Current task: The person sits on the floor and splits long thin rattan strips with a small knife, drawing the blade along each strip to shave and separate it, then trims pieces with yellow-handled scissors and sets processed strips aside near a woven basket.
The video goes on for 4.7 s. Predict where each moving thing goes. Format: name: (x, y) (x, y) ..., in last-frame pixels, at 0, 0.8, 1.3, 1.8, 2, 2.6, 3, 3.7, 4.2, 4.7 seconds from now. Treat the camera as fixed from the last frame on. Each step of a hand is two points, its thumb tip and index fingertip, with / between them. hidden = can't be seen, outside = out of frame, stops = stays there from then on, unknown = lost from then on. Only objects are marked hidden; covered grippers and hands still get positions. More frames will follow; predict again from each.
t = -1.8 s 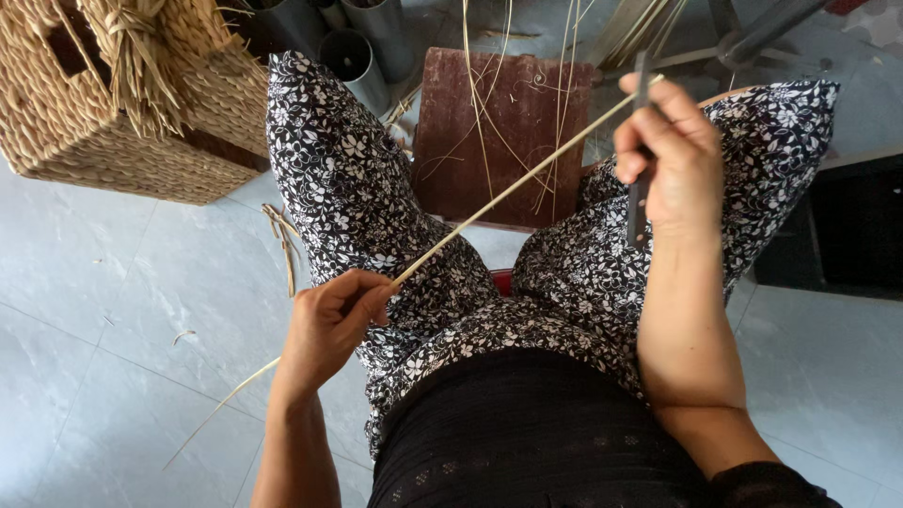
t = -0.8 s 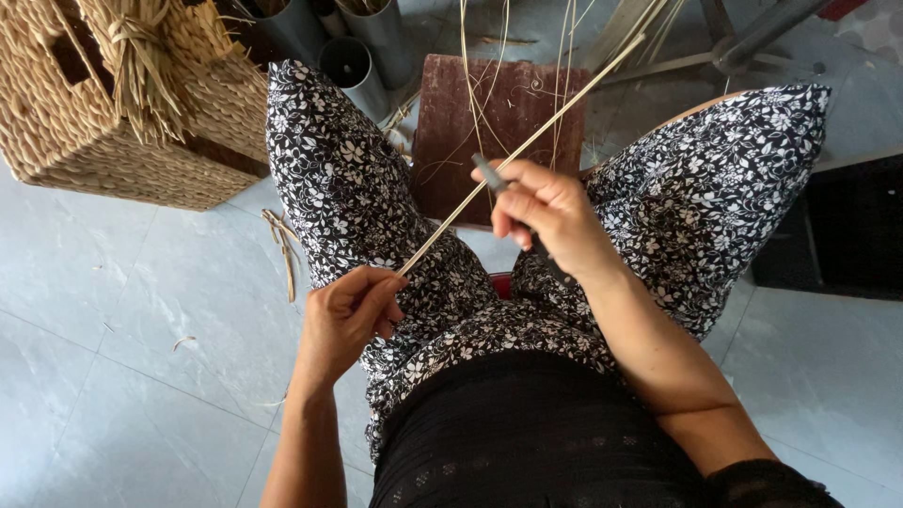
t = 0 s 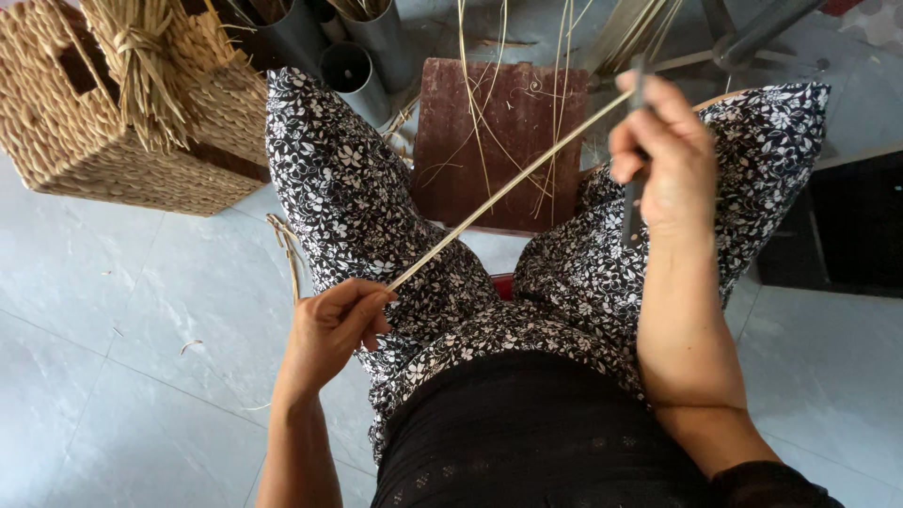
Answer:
small dark-handled knife: (635, 152) (515, 143) (611, 69) (625, 72) (645, 57) (654, 52) (667, 39) (645, 28) (480, 103) (515, 41)
long pale rattan strip: (440, 246) (477, 24) (591, 46) (560, 28) stops
long pale rattan strip: (461, 35) (461, 35) (461, 35) (461, 35) (461, 35) (461, 35) (461, 35) (461, 35) (471, 40) (500, 3)
left hand: (378, 295)/(388, 298) (475, 17)/(483, 10) (477, 13)/(483, 5) (481, 42)/(488, 39) (492, 56)/(499, 52) (502, 67)/(511, 63) (511, 72)/(520, 69) outside outside outside
right hand: (644, 109)/(638, 76) (481, 152)/(478, 155) (579, 55)/(585, 64) (605, 31)/(626, 22) (638, 6)/(666, 2) outside/(656, 8) outside outside (459, 93)/(477, 92) (492, 38)/(500, 35)

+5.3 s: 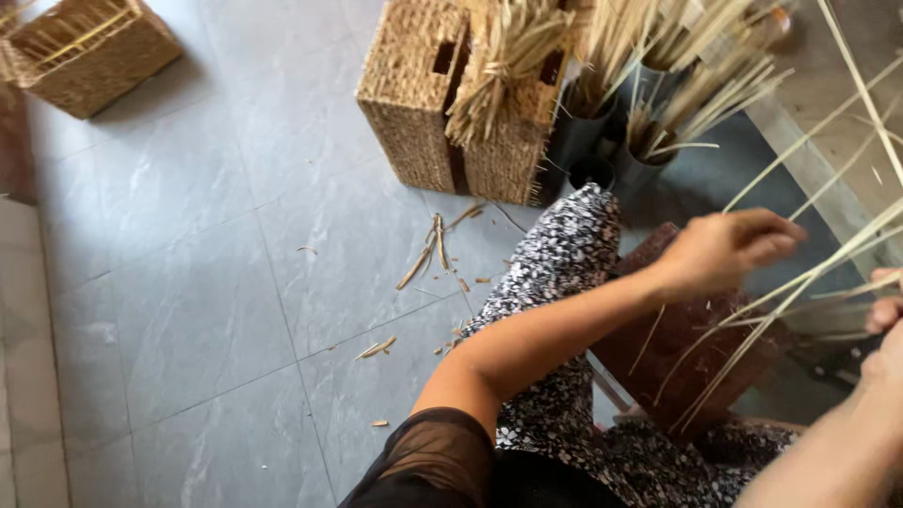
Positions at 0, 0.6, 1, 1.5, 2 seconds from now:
small dark-handled knife: hidden hidden (689, 388) (701, 408) (611, 398)
long pale rattan strip: (847, 294) (740, 297) (570, 292) (659, 373) (722, 391)
left hand: (793, 245)/(802, 232) (828, 200)/(820, 200) (667, 114)/(721, 77) (632, 358)/(656, 355) (573, 383)/(585, 392)
right hand: (894, 275)/(879, 279) (825, 289)/(785, 286) (693, 376)/(672, 369) (698, 407)/(693, 346) (606, 401)/(605, 363)

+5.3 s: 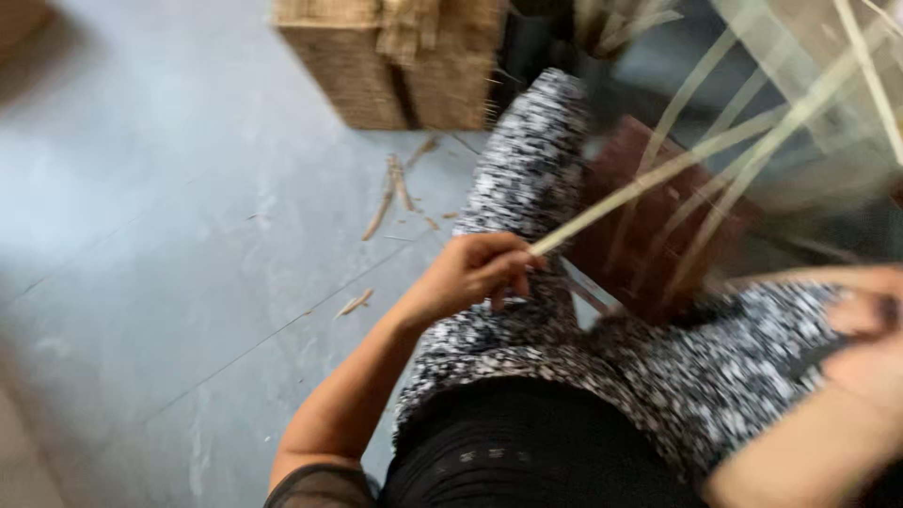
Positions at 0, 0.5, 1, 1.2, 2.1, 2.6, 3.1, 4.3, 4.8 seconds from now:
small dark-handled knife: (840, 343) (618, 303) (614, 307) (621, 313) (654, 303) (728, 280) (740, 289) (862, 327) outside
long pale rattan strip: (635, 188) (681, 190) (680, 182) (693, 173) (700, 184) (648, 167) (637, 100) (475, 84) (360, 50)
thin rattan sliver: hidden hidden hidden (585, 264) (612, 259) (649, 233) (659, 209) (789, 200) (891, 273)
left hand: (525, 257)/(538, 270) (564, 258)/(570, 258) (575, 249)/(577, 256) (572, 236)/(575, 244) (569, 287)/(568, 297) (535, 249)/(541, 271) (524, 154)/(528, 187) (310, 7)/(331, 10) (238, 14)/outside
right hand: (883, 278)/(880, 254) (618, 291)/(612, 236) (612, 291)/(606, 246) (625, 293)/(610, 248) (661, 279)/(655, 227) (750, 255)/(761, 203) (768, 267)/(783, 213) (883, 298)/outside outside

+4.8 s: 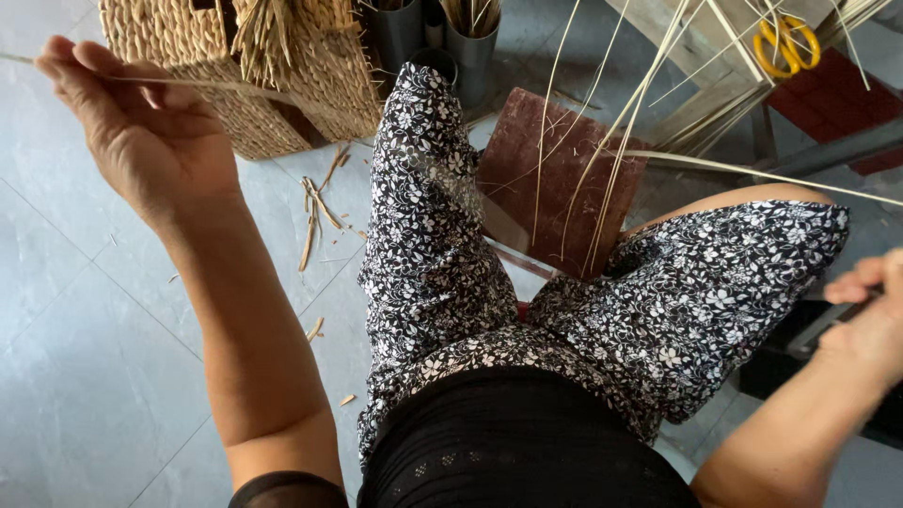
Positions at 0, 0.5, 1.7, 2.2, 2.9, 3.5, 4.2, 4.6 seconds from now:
small dark-handled knife: (840, 313) (871, 345) (563, 260) (550, 254) (599, 230) (604, 231) (569, 257) (567, 260)
long pale rattan strip: (212, 85) (342, 67) (500, 229) (546, 220) (525, 236) (518, 242) (583, 219) (582, 212)
left hand: (50, 78)/(63, 47) (269, 113)/(254, 104) (505, 281)/(517, 283) (500, 260)/(507, 267) (455, 285)/(463, 293) (445, 290)/(453, 296) (534, 256)/(552, 239) (522, 266)/(540, 242)
right hand: (879, 270)/(895, 267) outside (554, 241)/(533, 208) (537, 252)/(526, 216) (592, 221)/(588, 188) (599, 222)/(593, 190) (563, 263)/(587, 231) (554, 268)/(569, 238)

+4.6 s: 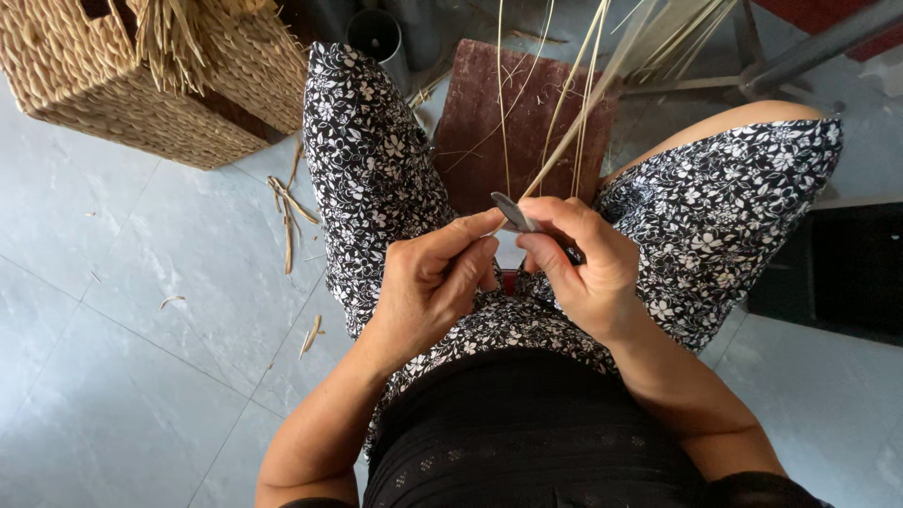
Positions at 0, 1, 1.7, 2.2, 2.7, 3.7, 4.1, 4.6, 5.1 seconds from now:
small dark-handled knife: (536, 230) (771, 213) (592, 213) (680, 195) (637, 200) (630, 196) (674, 194) (542, 226) (599, 196)
long pale rattan strip: (543, 175) (493, 225) (495, 241) (477, 232) (473, 236) (468, 254) (469, 212) (497, 223) (506, 213)
left hand: (490, 245)/(505, 215) (467, 253)/(491, 239) (474, 261)/(496, 253) (452, 257)/(472, 246) (444, 260)/(464, 248) (434, 280)/(452, 280) (435, 254)/(454, 251) (454, 260)/(474, 257) (447, 268)/(467, 273)
right hand: (525, 240)/(533, 207) (798, 169)/(827, 129) (576, 198)/(562, 161) (686, 166)/(689, 113) (620, 184)/(623, 116) (626, 170)/(607, 146) (658, 171)/(646, 129) (536, 213)/(512, 190) (586, 151)/(568, 135)

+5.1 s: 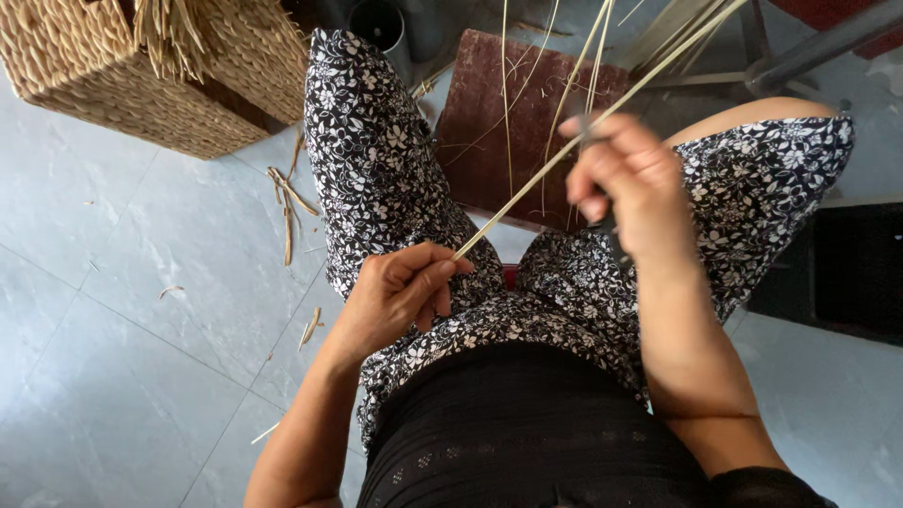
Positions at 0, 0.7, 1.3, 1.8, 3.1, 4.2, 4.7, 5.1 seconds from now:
small dark-handled knife: (602, 190) (547, 211) (563, 204) (541, 216) (548, 211) (517, 231) (587, 193) (654, 139)
long pale rattan strip: (508, 206) (529, 187) (525, 177) (530, 177) (524, 176) (530, 156) (558, 159) (565, 155)
left hand: (448, 262)/(468, 267) (466, 251)/(485, 251) (470, 246)/(489, 246) (459, 257)/(477, 258) (464, 253)/(481, 256) (459, 259)/(481, 280) (420, 290)/(433, 312) (383, 314)/(393, 339)
right hand: (590, 145)/(573, 128) (543, 201)/(518, 181) (551, 186)/(526, 162) (531, 207)/(511, 184) (528, 189)/(509, 186) (505, 222)/(486, 216) (575, 164)/(555, 159) (647, 99)/(628, 84)

